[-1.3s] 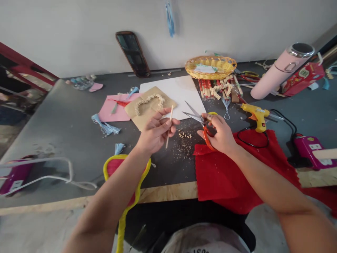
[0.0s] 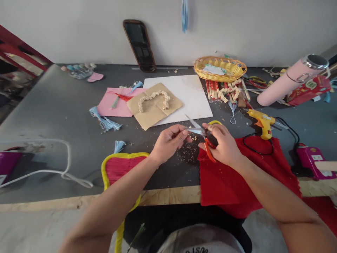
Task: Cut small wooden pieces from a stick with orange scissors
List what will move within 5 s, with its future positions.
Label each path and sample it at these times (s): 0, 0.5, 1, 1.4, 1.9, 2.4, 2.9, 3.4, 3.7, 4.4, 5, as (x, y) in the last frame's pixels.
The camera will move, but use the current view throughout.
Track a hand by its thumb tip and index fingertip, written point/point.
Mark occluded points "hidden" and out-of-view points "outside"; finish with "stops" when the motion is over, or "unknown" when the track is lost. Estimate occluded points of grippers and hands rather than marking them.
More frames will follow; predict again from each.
orange and yellow handled scissors: (204, 133) (212, 121) (209, 120) (209, 118) (208, 115) stops
thin wooden stick: (182, 134) (174, 137) (172, 136) (173, 133) (168, 135) (164, 135) (165, 134) (171, 138) stops
small pale wooden piece: hidden hidden hidden hidden hidden (163, 109) (174, 103) (186, 120) (187, 121) (184, 123) (185, 124)
left hand: (189, 131)/(189, 133) (180, 124)/(181, 127) (178, 123)/(180, 126) (177, 123)/(178, 125) (174, 121)/(177, 125) (168, 123)/(172, 126) (169, 120)/(175, 118) (179, 123)/(182, 123) (181, 124)/(182, 123) stops
right hand: (201, 143)/(203, 124) (214, 131)/(215, 117) (214, 132)/(212, 120) (213, 130)/(212, 120) (188, 111)/(183, 105) (164, 108)/(161, 107) (174, 107)/(175, 104) (187, 121)/(188, 118) (188, 123)/(187, 120) (185, 125)/(184, 121) (187, 126)/(184, 123)

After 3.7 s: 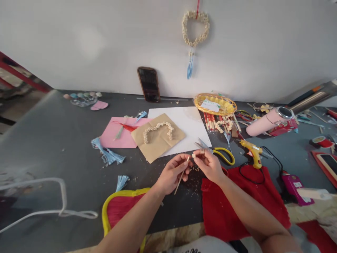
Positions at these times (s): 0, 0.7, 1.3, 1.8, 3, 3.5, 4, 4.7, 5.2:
thin wooden stick: (182, 175) (183, 174) (182, 174) (185, 167) (187, 165) stops
left hand: (190, 161)/(190, 158) (191, 162)/(190, 158) (191, 162)/(190, 157) (192, 163)/(190, 160) (191, 163)/(190, 161) (191, 162)/(188, 163) stops
right hand: (195, 158)/(194, 154) (192, 160)/(191, 155) (193, 160)/(191, 157) (192, 160)/(192, 158) stops

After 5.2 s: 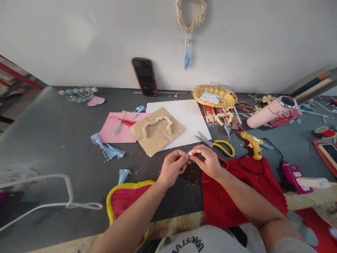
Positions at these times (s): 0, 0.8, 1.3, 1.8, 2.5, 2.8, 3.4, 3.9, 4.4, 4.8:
orange and yellow handled scissors: (212, 144) (212, 144) (212, 144) (212, 144) (212, 144) (212, 144) (212, 144) (211, 145) (219, 147) (199, 158)
thin wooden stick: (187, 157) (187, 157) (187, 158) (187, 158) (184, 155) (184, 157) (185, 156) (186, 157) (182, 164) (183, 157)
small pale wooden piece: (190, 153) (190, 153) (190, 153) (190, 154) (194, 146) (177, 133) hidden hidden hidden hidden
right hand: (191, 156)/(191, 154) (191, 156)/(191, 154) (191, 156)/(191, 155) (191, 156)/(191, 155) (194, 149)/(194, 145) (178, 135)/(176, 134) (211, 143)/(208, 139) (218, 156)/(216, 146) (211, 164)/(219, 138) (197, 176)/(199, 153)

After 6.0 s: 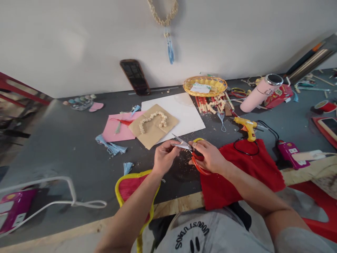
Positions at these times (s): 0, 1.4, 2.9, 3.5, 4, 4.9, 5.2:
thin wooden stick: (176, 147) (177, 152) (178, 151) (177, 154) stops
left hand: (182, 146)/(180, 145) (185, 151)/(182, 151) (185, 149)/(184, 149) (186, 152)/(185, 153) (185, 149)/(183, 151) (186, 153)/(184, 154) (187, 154)/(185, 155)

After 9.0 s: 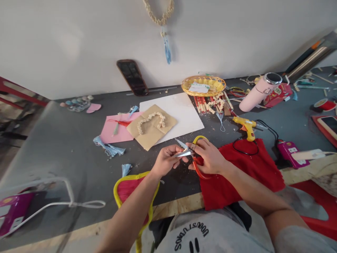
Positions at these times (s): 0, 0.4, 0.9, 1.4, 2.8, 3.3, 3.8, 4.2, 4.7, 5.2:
orange and yellow handled scissors: (191, 152) (193, 151) (191, 151) (192, 152) (209, 135) (198, 148) (198, 148) (198, 148) (207, 137) (196, 150)
thin wooden stick: (177, 156) (179, 155) (178, 155) (178, 155) (176, 147) (171, 144) (166, 141) (168, 144) stops
left hand: (186, 155)/(183, 155) (186, 153)/(185, 155) (186, 154)/(184, 155) (186, 154)/(185, 157) (181, 146)/(181, 145) (174, 143)/(176, 140) (170, 141)/(172, 136) (170, 142)/(174, 140) (174, 144)/(175, 142) (173, 144)/(173, 144)
right hand: (189, 167)/(186, 144) (190, 165)/(188, 144) (189, 167)/(186, 143) (190, 165)/(187, 144) (211, 137)/(214, 125) (196, 126)/(194, 123) (191, 136)/(190, 137) (204, 142)/(201, 139) (214, 140)/(215, 131) (201, 150)/(207, 124)

